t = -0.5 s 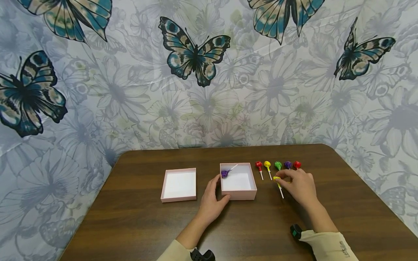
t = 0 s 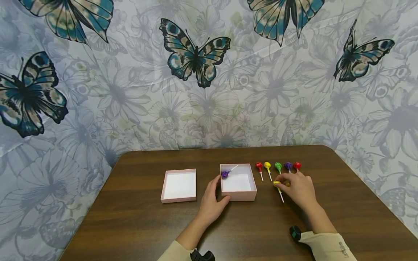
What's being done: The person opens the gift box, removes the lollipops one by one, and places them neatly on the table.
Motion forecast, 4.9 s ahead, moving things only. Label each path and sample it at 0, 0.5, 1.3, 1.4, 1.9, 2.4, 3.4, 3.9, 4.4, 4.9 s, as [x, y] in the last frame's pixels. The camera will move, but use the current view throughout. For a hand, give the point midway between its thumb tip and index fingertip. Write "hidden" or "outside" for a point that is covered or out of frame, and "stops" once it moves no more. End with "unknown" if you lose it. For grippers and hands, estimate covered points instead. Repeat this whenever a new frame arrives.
right hand: [277, 185] [277, 186] [277, 183] [277, 182] [271, 171] [244, 164] [224, 170] [223, 174] [224, 177] [225, 180]

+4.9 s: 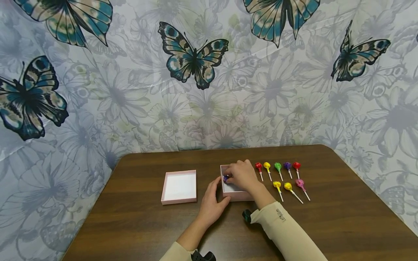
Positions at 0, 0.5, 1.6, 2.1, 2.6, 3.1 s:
purple lollipop: [226, 178] [226, 175] [248, 161] [260, 167] [265, 178] [265, 183]
right hand: [225, 180] [224, 177] [247, 162] [260, 166] [265, 179] [264, 185]

